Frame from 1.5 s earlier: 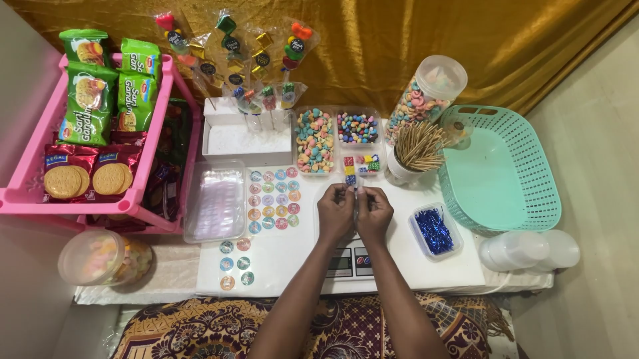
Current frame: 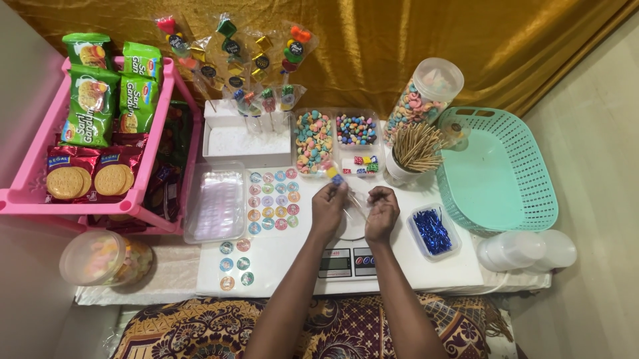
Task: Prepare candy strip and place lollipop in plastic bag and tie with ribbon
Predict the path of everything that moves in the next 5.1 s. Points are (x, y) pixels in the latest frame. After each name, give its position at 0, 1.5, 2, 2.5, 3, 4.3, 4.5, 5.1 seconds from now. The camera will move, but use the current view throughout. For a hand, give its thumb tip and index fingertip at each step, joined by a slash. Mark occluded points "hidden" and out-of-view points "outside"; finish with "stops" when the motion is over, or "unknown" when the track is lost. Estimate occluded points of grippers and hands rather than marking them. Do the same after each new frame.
dice candy skewer in clear bag: (337, 181) (327, 177) (323, 177) (323, 177) (330, 177) (363, 197) stops
left hand: (344, 183)/(348, 184) (335, 177)/(341, 179) (325, 176)/(336, 178) (328, 176)/(338, 177) (339, 178)/(345, 184) (237, 274)/(239, 262) (241, 264)/(247, 247) (237, 258)/(243, 247)
right hand: (380, 202)/(371, 192) (343, 197)/(341, 192) (339, 200)/(339, 194) (336, 200)/(339, 188) (382, 200)/(369, 211) (364, 191)/(363, 198) stops

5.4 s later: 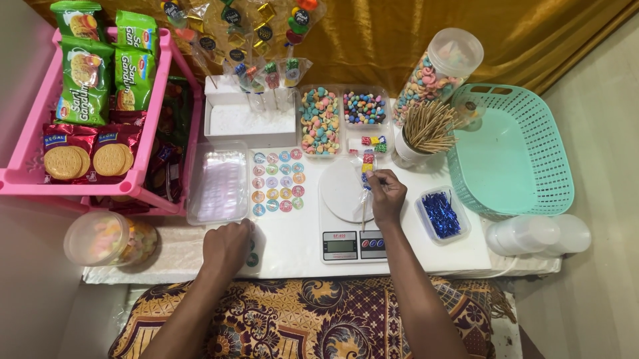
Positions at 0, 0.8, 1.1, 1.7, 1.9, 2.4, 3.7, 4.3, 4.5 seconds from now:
round pink sticker: hidden hidden hidden hidden hidden (278, 212) (364, 170) (366, 170) (369, 173)
left hand: (243, 237)/(243, 230) (237, 239)/(238, 235) (242, 241)/(238, 236) (247, 242)/(239, 237) (249, 240)/(241, 236) (273, 226)/(272, 221) (363, 170)/(359, 170) (363, 165)/(363, 163) (367, 169)/(367, 170)

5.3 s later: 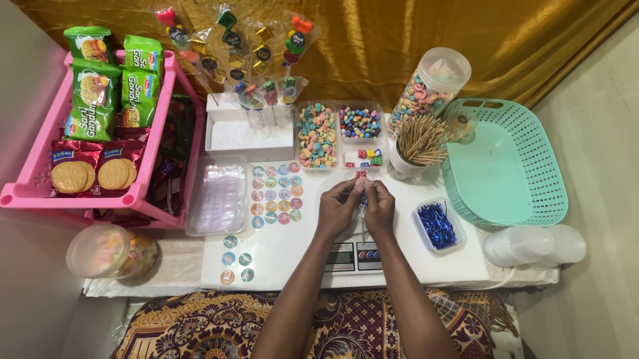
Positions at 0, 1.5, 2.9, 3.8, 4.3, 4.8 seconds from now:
dice candy skewer in clear bag: (360, 191) (361, 193) (370, 190) (196, 107) (212, 98) (210, 98)
round pink sticker: (360, 184) (361, 185) (372, 182) (196, 102) (214, 94) (212, 95)
left hand: (363, 185)/(363, 181) (354, 183)/(361, 183) (375, 203)/(365, 191) (215, 116)/(213, 113) (224, 105)/(221, 103) (223, 109)/(222, 106)
right hand: (366, 183)/(362, 197) (366, 179)/(359, 195) (384, 185)/(371, 187) stops

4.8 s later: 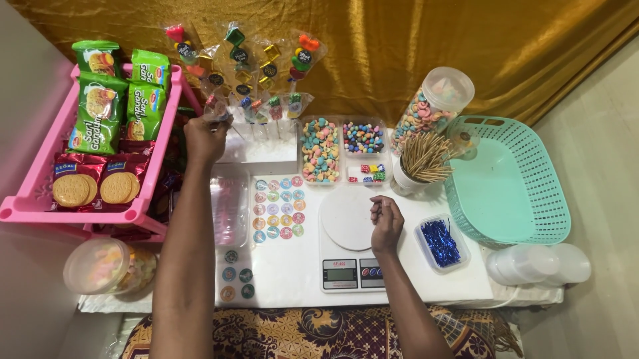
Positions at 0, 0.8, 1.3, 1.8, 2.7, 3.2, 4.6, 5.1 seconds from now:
dice candy skewer in clear bag: (216, 110) (230, 112) (230, 109) (230, 103) (229, 108) (232, 113) stops
round pink sticker: (218, 107) (230, 111) (230, 109) (230, 103) (229, 108) stops
left hand: (228, 120)/(227, 117) (238, 128)/(236, 129) (240, 124)/(239, 124) (241, 121)/(235, 108) (236, 123)/(235, 118) (233, 134)/(215, 114) (386, 247)/(361, 204) (386, 243)/(360, 206)
right hand: (386, 202)/(371, 200) (387, 201)/(371, 200) (385, 202)/(371, 201) (385, 201)/(370, 201) (385, 200)/(372, 201) (380, 200)/(371, 205) (447, 162)/(454, 152) (457, 153)/(459, 151)

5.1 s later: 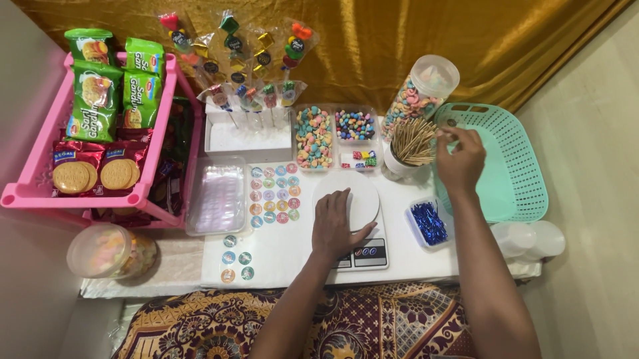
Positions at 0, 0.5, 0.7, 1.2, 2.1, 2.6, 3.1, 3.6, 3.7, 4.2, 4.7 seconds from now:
wooden skewer: (431, 136) (400, 211) (350, 212) stops
red dice candy: hidden hidden hidden hidden hidden (352, 156) (353, 177) (353, 180) (353, 180) (349, 186) (347, 192)
left hand: (375, 225)/(349, 190) (348, 208)/(347, 216) (351, 209)/(347, 222) (351, 209)/(349, 221) (350, 210)/(347, 224) (351, 210)/(348, 222) (353, 210)/(349, 222) (353, 213)/(350, 224) (353, 212)/(350, 224) (351, 209)/(349, 221) (350, 203)/(348, 218)
right hand: (442, 136)/(444, 133) (396, 217)/(399, 220) (363, 247)/(362, 247) (363, 175)/(360, 171) (349, 165)/(348, 168) (355, 150)/(350, 149) (355, 177)/(348, 171) (355, 176)/(350, 173) (355, 176)/(350, 174) (348, 183)/(345, 179) (347, 190)/(347, 186)

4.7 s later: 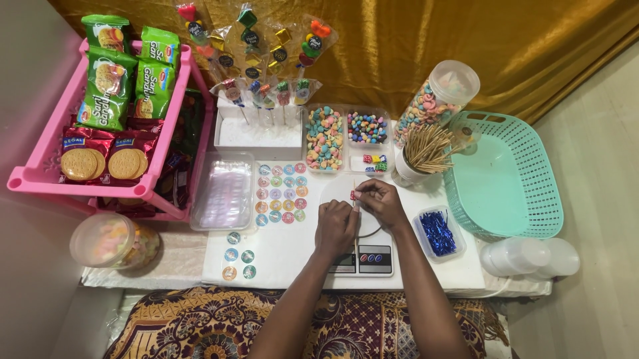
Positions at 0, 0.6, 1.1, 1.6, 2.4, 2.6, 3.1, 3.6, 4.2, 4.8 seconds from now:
green dice candy: hidden hidden hidden hidden hidden hidden hidden hidden (367, 157) (366, 179)
left hand: (358, 207)/(355, 222) (356, 207)/(353, 221) (358, 207)/(355, 220) (354, 203)/(352, 205) stops
right hand: (355, 194)/(355, 189) (351, 198)/(353, 194) (353, 197)/(354, 193) (354, 199)/(354, 196) (379, 160)/(372, 155) (376, 164)/(372, 164) (385, 160)/(382, 165) (385, 156)/(383, 160) (370, 162)/(365, 154) (370, 176)/(364, 170)

